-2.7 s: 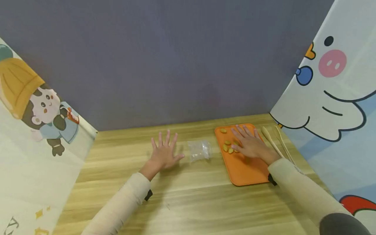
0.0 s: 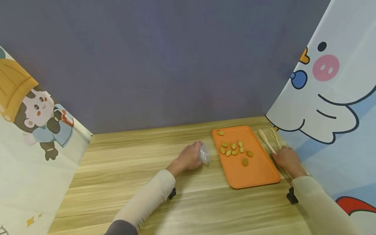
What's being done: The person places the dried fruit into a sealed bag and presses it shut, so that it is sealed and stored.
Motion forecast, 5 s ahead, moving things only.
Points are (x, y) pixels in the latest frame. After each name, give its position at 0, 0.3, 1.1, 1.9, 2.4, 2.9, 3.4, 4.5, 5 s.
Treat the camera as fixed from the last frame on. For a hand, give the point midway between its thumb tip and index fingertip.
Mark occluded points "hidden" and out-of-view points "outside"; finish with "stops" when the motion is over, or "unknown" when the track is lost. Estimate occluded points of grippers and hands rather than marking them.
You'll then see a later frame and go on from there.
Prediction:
small clear plastic zip bag: (204, 154) (204, 154) (192, 149) (183, 150) (184, 150) (184, 150) (184, 150) (186, 150) (188, 150)
cream-colored tongs: (277, 149) (278, 148) (267, 138) (256, 153) (255, 153) (255, 153) (255, 152) (254, 147) (251, 142)
yellow-brown almond: (229, 153) (229, 153) (229, 153) (229, 153) (229, 153) (229, 153) (228, 151) (225, 143) (221, 139)
left hand: (204, 153) (203, 153) (192, 147) (182, 149) (183, 150) (183, 150) (184, 149) (185, 150) (187, 150)
right hand: (280, 157) (281, 153) (270, 141) (256, 154) (254, 155) (255, 155) (254, 155) (254, 150) (250, 145)

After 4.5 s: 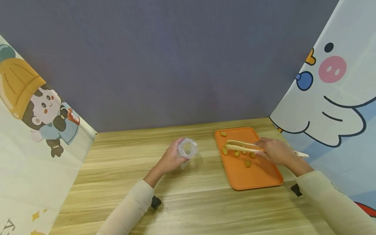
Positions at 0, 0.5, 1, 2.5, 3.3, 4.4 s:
cream-colored tongs: (257, 149) (254, 143) (246, 140) (225, 143) (232, 140) (251, 150)
yellow-brown almond: (228, 144) (224, 139) (216, 136) (192, 149) stops
right hand: (257, 151) (253, 146) (245, 143) (223, 146) (229, 142) (250, 151)

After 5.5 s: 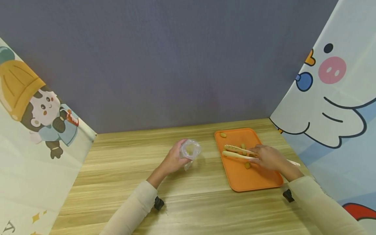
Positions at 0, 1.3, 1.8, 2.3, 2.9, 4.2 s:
cream-colored tongs: (253, 155) (254, 156) (254, 152) (252, 147) (246, 143) (227, 144)
yellow-brown almond: (225, 151) (226, 149) (226, 146) (222, 141) (214, 138) (195, 141)
right hand: (252, 157) (254, 157) (253, 153) (251, 148) (245, 146) (226, 147)

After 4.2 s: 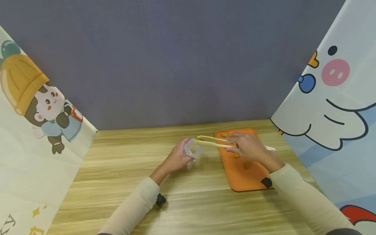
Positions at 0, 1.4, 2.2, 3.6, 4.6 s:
cream-colored tongs: (229, 144) (235, 140) (242, 139) (248, 140) (248, 141)
yellow-brown almond: (197, 140) (194, 147) stops
right hand: (228, 146) (231, 142) (239, 139) (246, 140) (247, 142)

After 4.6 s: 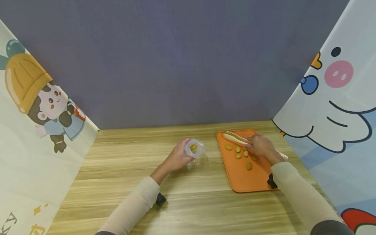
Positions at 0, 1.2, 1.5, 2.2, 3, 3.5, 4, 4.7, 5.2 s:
cream-colored tongs: (250, 142) (252, 142) (252, 142) (250, 142) (246, 142) (240, 144) (236, 146) stops
yellow-brown almond: (226, 134) (226, 132) (226, 131) (220, 132) (214, 133) (208, 136) (203, 139) (198, 144) (195, 147)
right hand: (248, 143) (251, 143) (251, 144) (248, 143) (244, 144) (239, 146) (235, 148) stops

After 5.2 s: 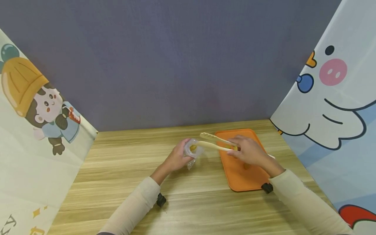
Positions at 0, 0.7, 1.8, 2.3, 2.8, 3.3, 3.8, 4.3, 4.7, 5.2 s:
cream-colored tongs: (230, 146) (241, 146) (252, 151) (252, 152) (251, 150) (250, 149) (250, 149) (250, 148) (249, 147) (247, 145)
yellow-brown almond: (227, 146) (227, 146) (227, 146) (227, 146) (227, 146) (226, 143) (225, 142) (225, 141) (223, 139) (218, 138)
right hand: (230, 148) (239, 148) (251, 152) (250, 153) (249, 151) (249, 150) (249, 150) (249, 149) (248, 148) (245, 147)

